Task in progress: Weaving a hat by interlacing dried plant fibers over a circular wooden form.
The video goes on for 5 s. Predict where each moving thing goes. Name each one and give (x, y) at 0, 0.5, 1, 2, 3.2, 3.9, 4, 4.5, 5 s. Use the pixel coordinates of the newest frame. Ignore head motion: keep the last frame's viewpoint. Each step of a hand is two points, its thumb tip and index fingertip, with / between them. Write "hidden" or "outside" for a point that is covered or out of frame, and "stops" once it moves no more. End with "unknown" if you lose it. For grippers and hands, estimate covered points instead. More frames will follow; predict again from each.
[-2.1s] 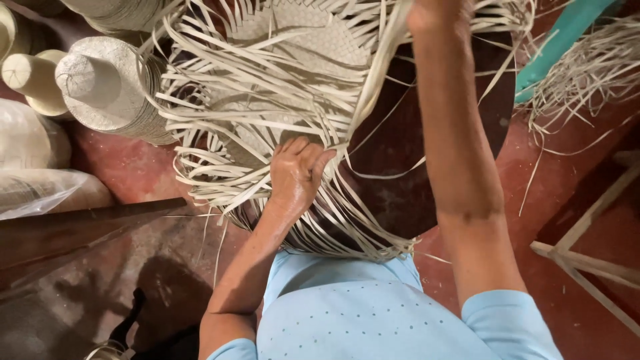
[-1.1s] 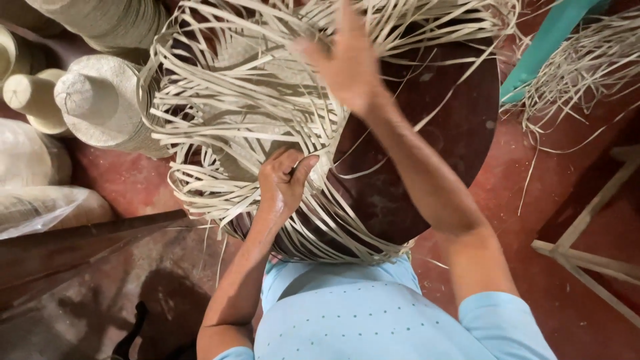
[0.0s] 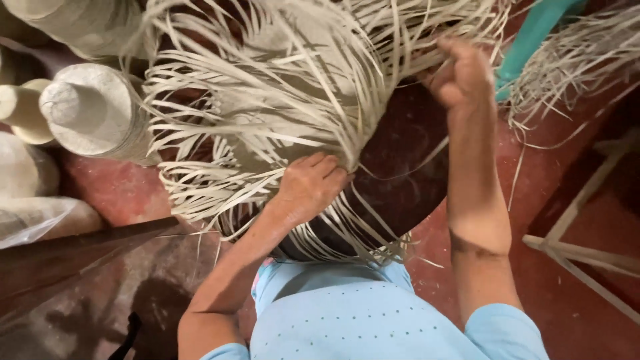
partly woven straw hat with loose fibers: (285, 110) (279, 112) (262, 123) (256, 125) (252, 131) stops
left hand: (354, 169)/(339, 181) (348, 172)/(330, 182) (344, 172)/(336, 176) (309, 162)/(301, 166) (295, 167)/(299, 162) (302, 169)/(296, 177) (294, 171)/(294, 179) (295, 170)/(300, 173) (298, 167)/(298, 175)
right hand: (436, 35)/(435, 32) outside (248, 95)/(222, 70) (333, 139)/(317, 114) (300, 155)/(295, 158) (301, 188)/(297, 187) (303, 185)/(304, 184) (314, 197)/(313, 196) (311, 195)/(319, 192)

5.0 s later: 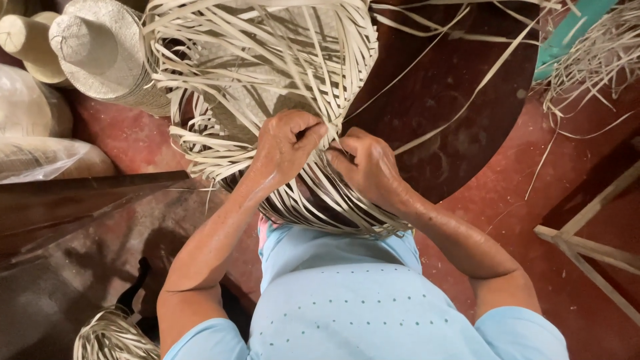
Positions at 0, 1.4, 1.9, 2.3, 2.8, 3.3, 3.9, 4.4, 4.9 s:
left hand: (318, 125)/(317, 135) (321, 134)/(320, 133) (322, 121)/(320, 131) (324, 121)/(319, 130) (328, 121)/(320, 130) (329, 121)/(320, 134) (328, 128)/(308, 136) (327, 111)/(318, 125) (322, 115)/(307, 135)
right hand: (328, 158)/(337, 156) (347, 129)/(335, 119) (337, 111)/(325, 103) (324, 99)/(325, 94) (332, 163)/(336, 159) (331, 147)/(337, 153) (343, 113)/(343, 113) (331, 95)/(345, 108) (332, 111)/(346, 112)

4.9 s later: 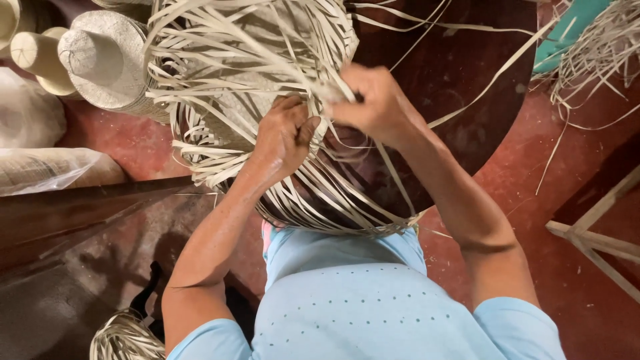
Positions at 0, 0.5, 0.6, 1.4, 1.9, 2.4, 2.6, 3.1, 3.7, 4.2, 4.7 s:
left hand: (317, 118)/(302, 138) (332, 119)/(310, 133) (327, 119)/(306, 134) (318, 125)/(307, 129) (312, 113)/(299, 135) (317, 115)/(302, 135) (308, 120)/(301, 136) (318, 129)/(307, 130) (329, 120)/(311, 133) (267, 47)/(279, 55) (243, 24)/outside
right hand: (325, 114)/(339, 115) (344, 138)/(357, 133) (351, 125)/(352, 119) (339, 122)/(329, 110) (327, 95)/(333, 102) (319, 90)/(320, 88) (338, 104)/(338, 103) (414, 106)/(422, 92) (327, 172)/(342, 140) (355, 187)/(345, 182) (332, 175)/(343, 176)

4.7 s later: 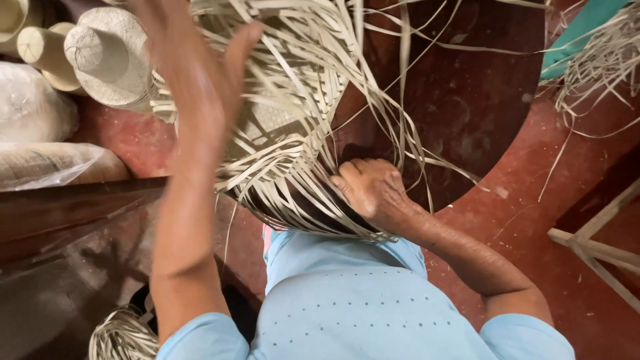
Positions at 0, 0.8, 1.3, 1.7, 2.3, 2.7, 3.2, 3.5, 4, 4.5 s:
partly woven straw hat with loose fibers: (268, 88) (264, 93) (263, 93) (261, 94) (261, 91) (257, 94) (261, 94) (253, 96) stops
left hand: (252, 31)/(184, 6) (325, 126)/(305, 132) (311, 117)/(304, 124) (305, 162)/(301, 156) (302, 167)/(301, 155) (318, 183)/(319, 157) (66, 167)/outside (295, 149)/(286, 143) (316, 134)/(305, 131) (306, 136)/(298, 149)
right hand: (336, 181)/(347, 182) (338, 126)/(322, 107) (329, 136)/(331, 125) (328, 127)/(327, 120) (335, 127)/(330, 119) (334, 123)/(332, 119) (333, 125)/(326, 118) (332, 114)/(322, 108) (281, 104)/(318, 113) (337, 20)/(335, 5)

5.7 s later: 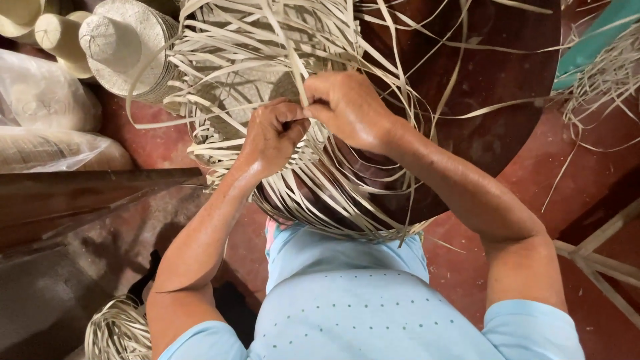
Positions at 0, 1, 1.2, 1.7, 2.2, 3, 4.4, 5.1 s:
left hand: (306, 125)/(309, 129) (312, 118)/(312, 132) (315, 123)/(317, 125) (317, 120)/(319, 117) (314, 117)/(315, 119) (313, 115)/(306, 130) (321, 117)/(313, 131) (318, 116)/(304, 128)
right hand: (312, 110)/(317, 116) (322, 127)/(327, 144) (323, 133)/(319, 140) (326, 142)/(328, 139) (326, 147)/(325, 143) (328, 110)/(313, 108) (336, 144)/(336, 145) (327, 100)/(319, 99)

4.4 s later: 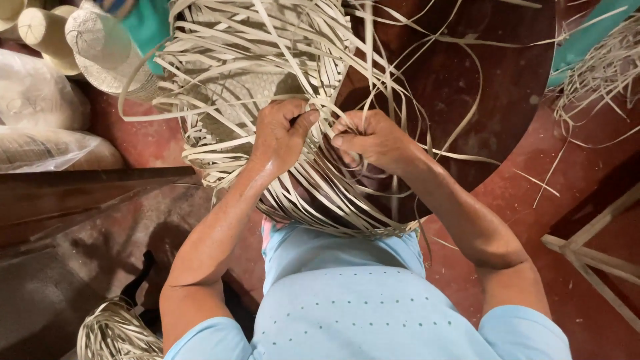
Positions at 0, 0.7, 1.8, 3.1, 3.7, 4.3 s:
left hand: (319, 112)/(310, 127) (315, 111)/(301, 124) (320, 116)/(307, 124) (317, 105)/(297, 125) (321, 107)/(307, 123) (329, 107)/(318, 128)
right hand: (334, 140)/(335, 141) (325, 95)/(317, 94) (338, 114)/(335, 118) (327, 94)/(322, 86) (336, 135)/(337, 138) (508, 91)/(539, 92)

